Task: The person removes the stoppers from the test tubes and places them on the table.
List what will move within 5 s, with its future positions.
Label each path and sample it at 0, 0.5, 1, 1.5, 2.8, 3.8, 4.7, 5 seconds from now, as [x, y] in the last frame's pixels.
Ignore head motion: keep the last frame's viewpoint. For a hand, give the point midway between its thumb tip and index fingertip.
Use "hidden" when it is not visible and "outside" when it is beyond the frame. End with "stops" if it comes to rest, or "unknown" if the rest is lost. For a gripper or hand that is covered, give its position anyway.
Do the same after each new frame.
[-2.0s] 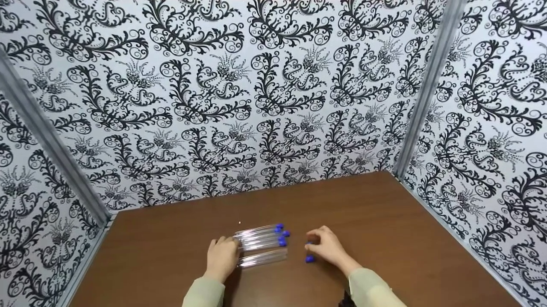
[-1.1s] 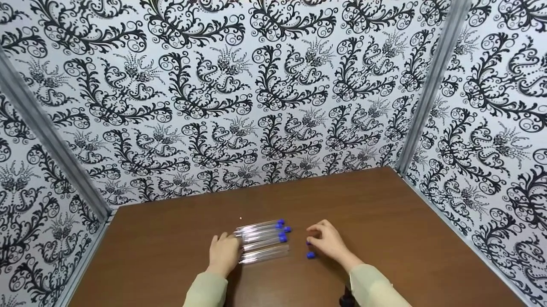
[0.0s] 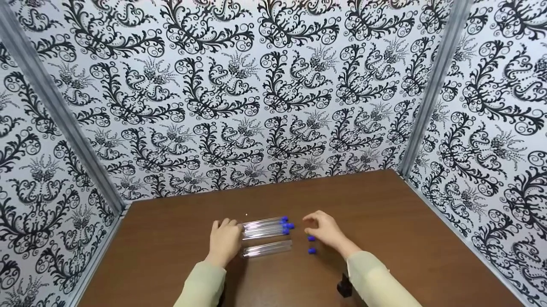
blue stopper: [286, 227] [290, 222] [292, 220] [295, 221] [295, 224] [308, 226] [314, 236] [312, 237]
left hand: [244, 235] [246, 232] [249, 229] [251, 226] [253, 229] [248, 232] [252, 243] [252, 244]
right hand: [306, 227] [294, 224] [293, 224] [295, 225] [296, 227] [309, 227] [316, 239] [314, 241]

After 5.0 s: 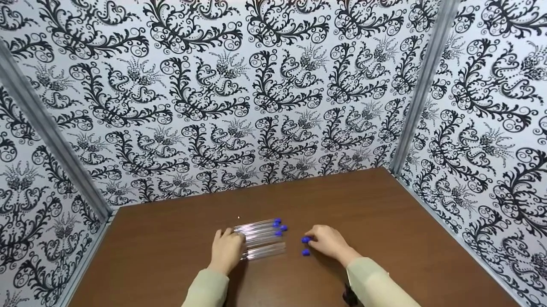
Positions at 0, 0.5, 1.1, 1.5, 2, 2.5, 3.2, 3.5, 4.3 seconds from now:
right hand: [308, 242] [308, 245] [307, 245] [308, 244] [308, 243] [307, 234] [306, 232] stops

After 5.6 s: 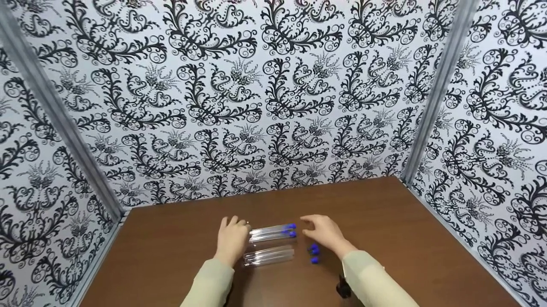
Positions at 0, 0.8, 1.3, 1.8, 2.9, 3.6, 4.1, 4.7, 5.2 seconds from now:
clear test tube: [269, 230] [271, 226] [274, 226] [275, 227] [262, 226] [265, 229] [267, 237] [267, 241] [268, 242]
blue stopper: [292, 227] [295, 224] [298, 224] [298, 226] [318, 216] [314, 220] [309, 227] [311, 234] [312, 237]
left hand: [251, 236] [249, 231] [256, 231] [255, 233] [241, 234] [246, 234] [250, 242] [253, 247] [251, 250]
right hand: [303, 227] [294, 227] [298, 227] [299, 229] [319, 218] [314, 222] [309, 231] [311, 238] [313, 240]

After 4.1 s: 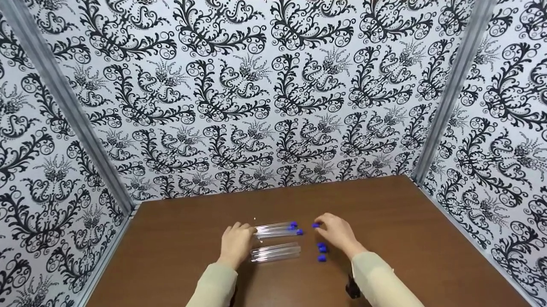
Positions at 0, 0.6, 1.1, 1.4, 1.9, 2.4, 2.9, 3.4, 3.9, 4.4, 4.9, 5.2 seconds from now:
blue stopper: [316, 225] [318, 232] [319, 235] stops
blue stopper: [299, 232] [299, 232] [299, 232] [299, 232] [299, 232] [299, 232] [299, 232] [299, 232] [299, 230] [298, 221] [301, 223] [303, 223]
left hand: [257, 238] [259, 243] [257, 246] [259, 246] [257, 248] [257, 244] [258, 240] [259, 241] [258, 241] [256, 229] stops
right hand: [317, 229] [318, 236] [320, 238] [319, 239] [320, 237] [319, 237] [318, 234] [318, 230] [317, 229] [308, 223] [303, 226] [303, 228]

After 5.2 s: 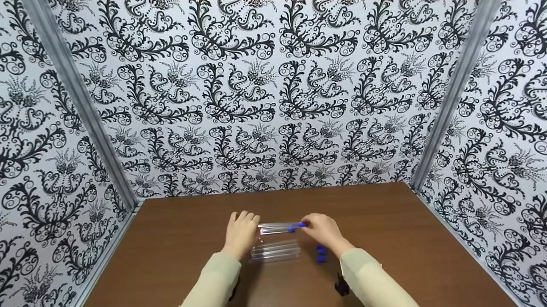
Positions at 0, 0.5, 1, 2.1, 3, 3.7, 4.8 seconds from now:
clear test tube: [279, 225] [282, 224] [282, 224] [265, 223] [272, 230] [274, 235] [275, 239]
blue stopper: [303, 224] [304, 223] [305, 224] [324, 221] [317, 227] [319, 230] [318, 232]
left hand: [259, 228] [265, 228] [265, 228] [248, 231] [257, 236] [259, 240] [260, 243]
right hand: [303, 228] [305, 227] [306, 227] [324, 225] [318, 230] [320, 232] [320, 235]

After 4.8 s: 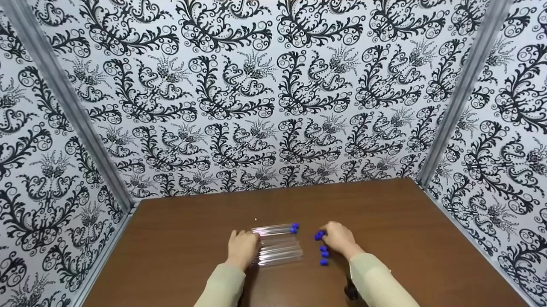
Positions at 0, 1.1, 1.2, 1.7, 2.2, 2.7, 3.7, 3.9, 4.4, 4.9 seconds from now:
blue stopper: [321, 233] [322, 235] [322, 235] [320, 237] [321, 238] [317, 234] [316, 235] [312, 236] stops
right hand: [323, 236] [318, 242] [318, 243] [314, 242] [317, 245] [320, 243] [321, 238] [321, 236] [318, 236] [311, 239]

